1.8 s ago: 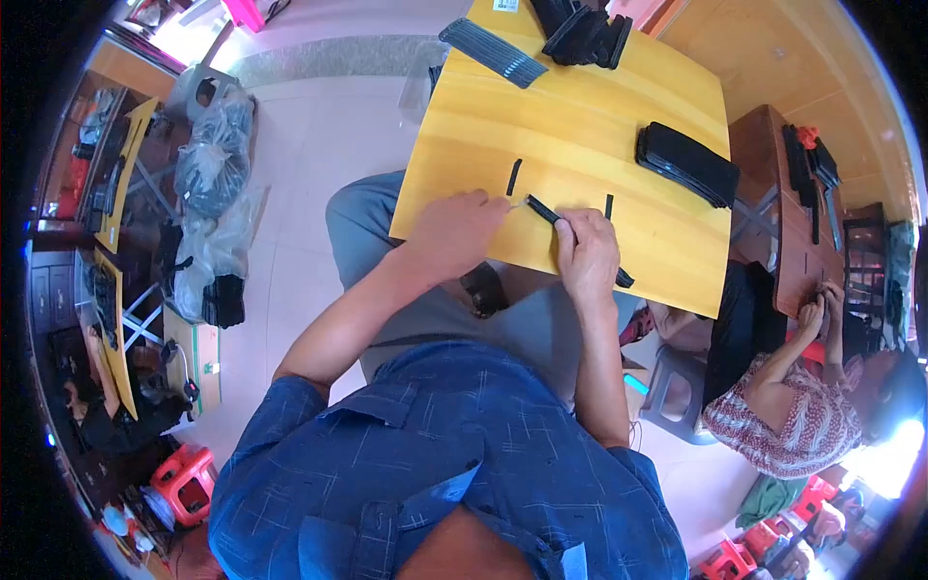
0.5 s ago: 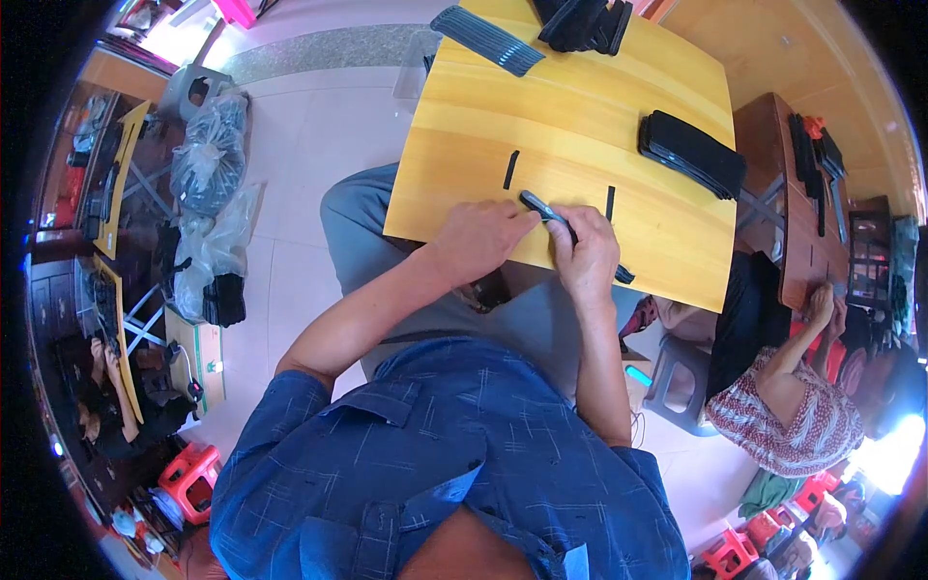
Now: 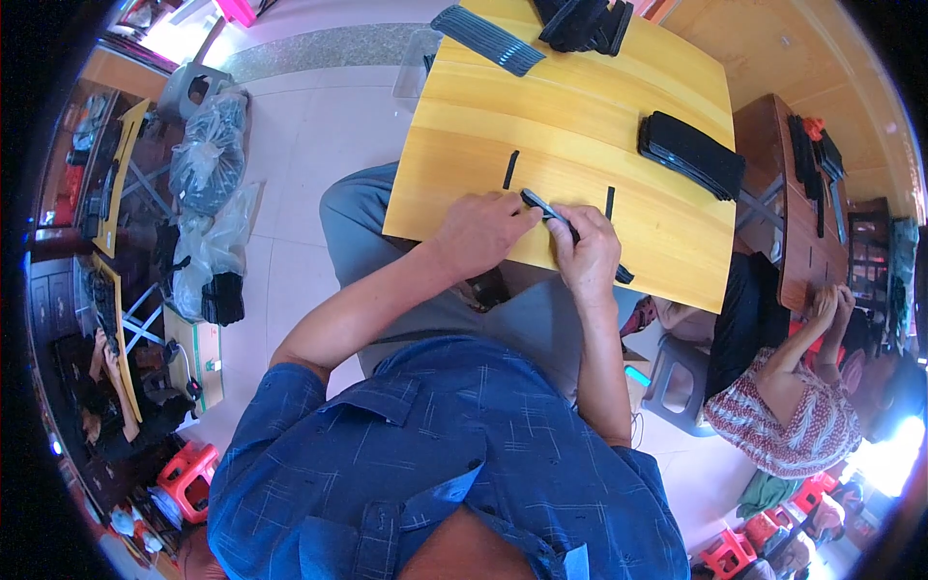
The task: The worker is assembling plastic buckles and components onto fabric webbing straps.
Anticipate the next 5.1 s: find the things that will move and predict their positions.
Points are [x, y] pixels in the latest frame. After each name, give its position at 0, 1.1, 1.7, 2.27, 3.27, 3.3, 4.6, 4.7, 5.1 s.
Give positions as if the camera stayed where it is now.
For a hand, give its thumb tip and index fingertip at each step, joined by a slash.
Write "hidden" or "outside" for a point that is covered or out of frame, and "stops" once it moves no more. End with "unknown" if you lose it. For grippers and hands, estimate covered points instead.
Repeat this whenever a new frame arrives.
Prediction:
thin metal pick with yellow handle: [536, 212] [539, 210] hidden hidden [525, 192] [523, 192] [522, 198] [522, 198] [511, 197]
left hand: [520, 228]/[536, 212] [525, 216]/[520, 208] [514, 215]/[514, 206] [509, 199]/[524, 200] [505, 194]/[516, 203] [503, 193]/[513, 202] [502, 204]/[509, 205] stops
right hand: [553, 221]/[558, 211] [551, 225]/[555, 215] [552, 226]/[556, 216] [554, 226]/[556, 217] [539, 207]/[544, 203] stops

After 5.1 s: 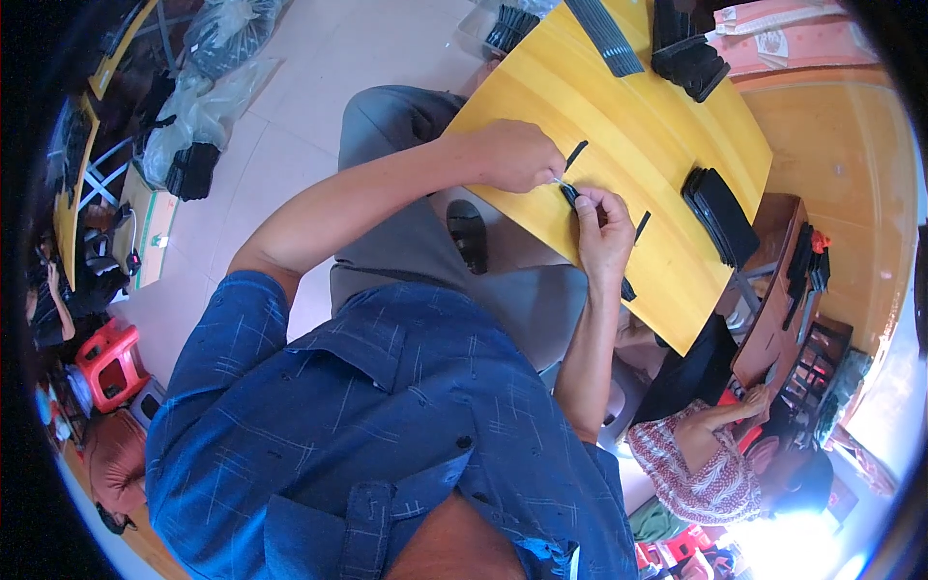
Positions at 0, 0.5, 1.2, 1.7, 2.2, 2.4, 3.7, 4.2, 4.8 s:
thin metal pick with yellow handle: [558, 180] [558, 180] [553, 182] [566, 185] [578, 195] [581, 201] [574, 198] stops
gray-black strap bundle with logo: [597, 241] [597, 241] [592, 244] [598, 247] [616, 247] [616, 246] [608, 251] [598, 248] [598, 248]
left hand: [550, 183]/[549, 182] [547, 177]/[542, 176] [544, 181]/[533, 178] [556, 187]/[555, 182] [578, 208]/[598, 185] [577, 214]/[595, 191] [562, 203]/[577, 194] [544, 212]/[562, 205] [544, 211]/[557, 203]
right hand: [579, 198]/[581, 193] [581, 199]/[583, 195] [573, 205]/[575, 204] [587, 212]/[594, 193] [629, 281]/[645, 270] [613, 277]/[630, 270] [600, 231]/[605, 209] [589, 227]/[589, 215] [586, 224]/[587, 215]

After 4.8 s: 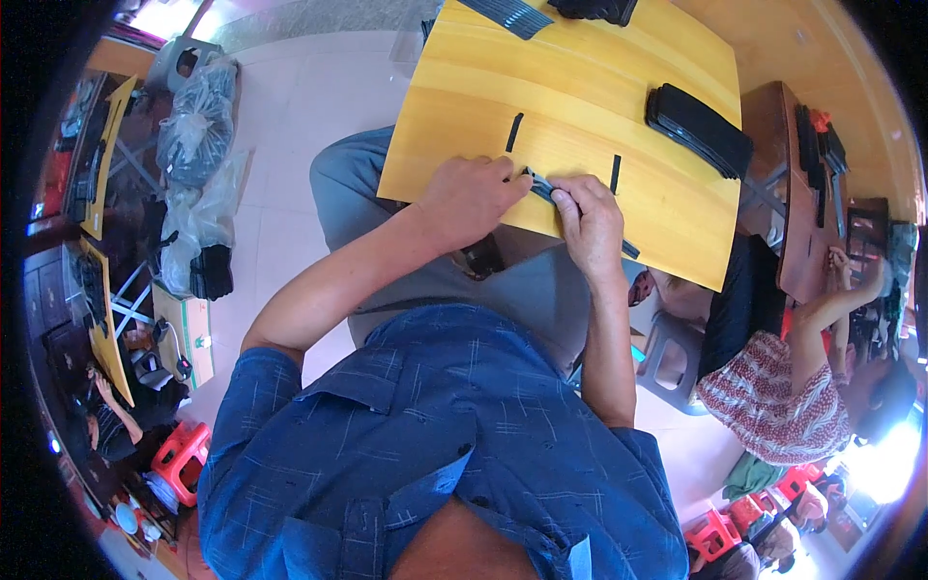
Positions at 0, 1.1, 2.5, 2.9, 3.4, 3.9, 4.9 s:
thin metal pick with yellow handle: [528, 178] [531, 177] hidden hidden [509, 172] [522, 189] [522, 188]
left hand: [508, 198]/[520, 184] [512, 192]/[523, 182] [513, 195]/[519, 187] [503, 189]/[509, 180] [482, 177]/[503, 173] [493, 196]/[516, 185] [491, 198]/[512, 187]
right hand: [558, 194]/[556, 184] [557, 191]/[557, 184] [545, 199]/[552, 188] [547, 199]/[553, 191] [555, 209]/[561, 200] [556, 209]/[560, 196] [537, 204]/[538, 188]

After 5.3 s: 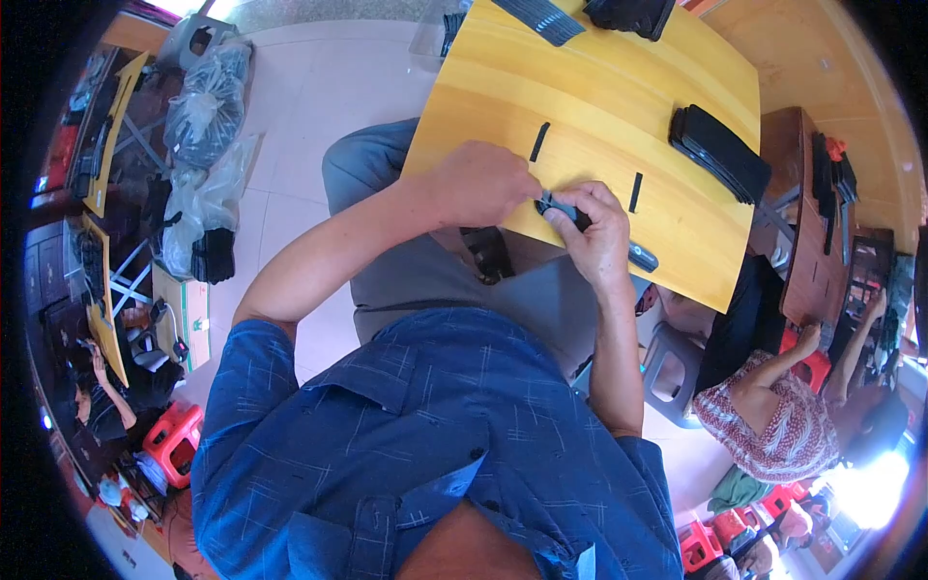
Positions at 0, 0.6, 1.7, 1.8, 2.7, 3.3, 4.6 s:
thin metal pick with yellow handle: [541, 197] [536, 198] [577, 207] [580, 209] [463, 205] [480, 228] [473, 215]
gray-black strap bundle with logo: [594, 231] [592, 231] [608, 238] [619, 237] [555, 206] [567, 231] [560, 222]
black webbing strap: hidden hidden hidden hidden [709, 261] [701, 271] [711, 229]
left hand: [519, 199]/[526, 198] [509, 205]/[526, 196] [594, 229]/[567, 237] [594, 228]/[565, 238] [486, 210]/[473, 232] [505, 229]/[488, 247] [496, 221]/[482, 235]
right hand: [550, 214]/[556, 200] [548, 209]/[554, 202] [605, 210]/[603, 213] [633, 205]/[629, 206] [758, 251]/[749, 248] [743, 260]/[763, 260] [706, 171]/[733, 129]

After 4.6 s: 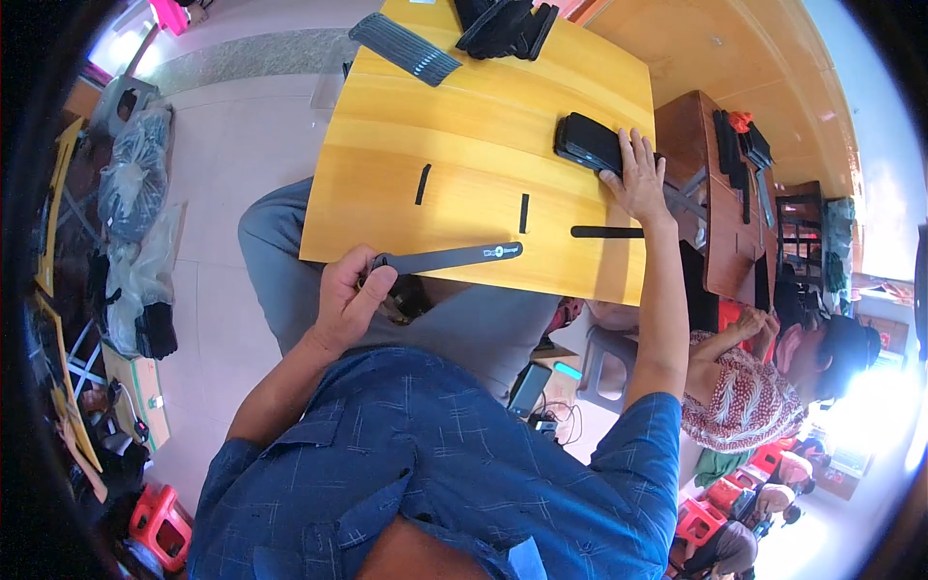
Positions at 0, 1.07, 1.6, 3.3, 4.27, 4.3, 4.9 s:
thin metal pick with yellow handle: [368, 267] [382, 238] [380, 219] [395, 236] [388, 226] stops
gray-black strap bundle with logo: [450, 258] [444, 255] [448, 238] stops
left hand: [389, 269]/[380, 284] [394, 243]/[380, 258] [387, 231]/[377, 229] [381, 259]/[391, 236] [373, 248]/[377, 240] [372, 248]/[376, 240] [382, 239]/[391, 223]
right hand: [602, 176]/[623, 129] [551, 174]/[564, 147] [469, 253]/[471, 230] [420, 234]/[421, 223] stops

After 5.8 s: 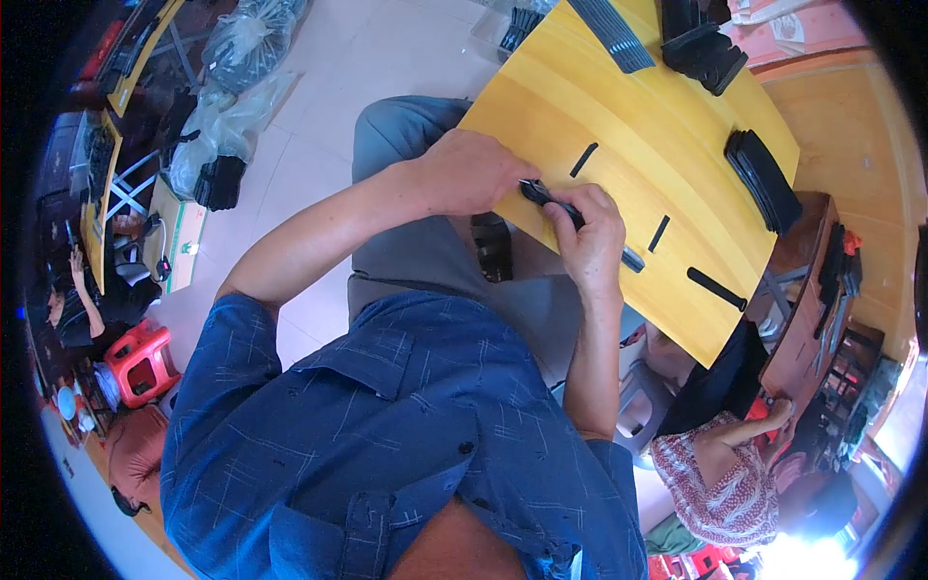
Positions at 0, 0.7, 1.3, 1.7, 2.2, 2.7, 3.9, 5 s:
thin metal pick with yellow handle: [525, 181] [521, 173] [543, 187] [555, 202] [545, 191] [353, 134] [530, 157] [507, 199]
gray-black strap bundle with logo: [581, 223] [569, 225] [555, 246] [545, 263] [556, 260] [452, 74] [577, 229] [561, 228]
black webbing strap: hidden hidden hidden hidden hidden [759, 209] [713, 293] [713, 293]
left hand: [512, 184]/[526, 177] [511, 181]/[496, 175] [555, 208]/[532, 229] [556, 214]/[530, 219] [551, 217]/[527, 232] [332, 79]/[343, 109] [539, 173]/[531, 201] [485, 216]/[501, 202]
right hand: [553, 207]/[559, 200] [550, 184]/[554, 186] [574, 199]/[565, 207] [547, 223]/[563, 224] [579, 205]/[567, 228] [799, 268]/[790, 267] [601, 215]/[610, 195] [536, 209]/[541, 196]

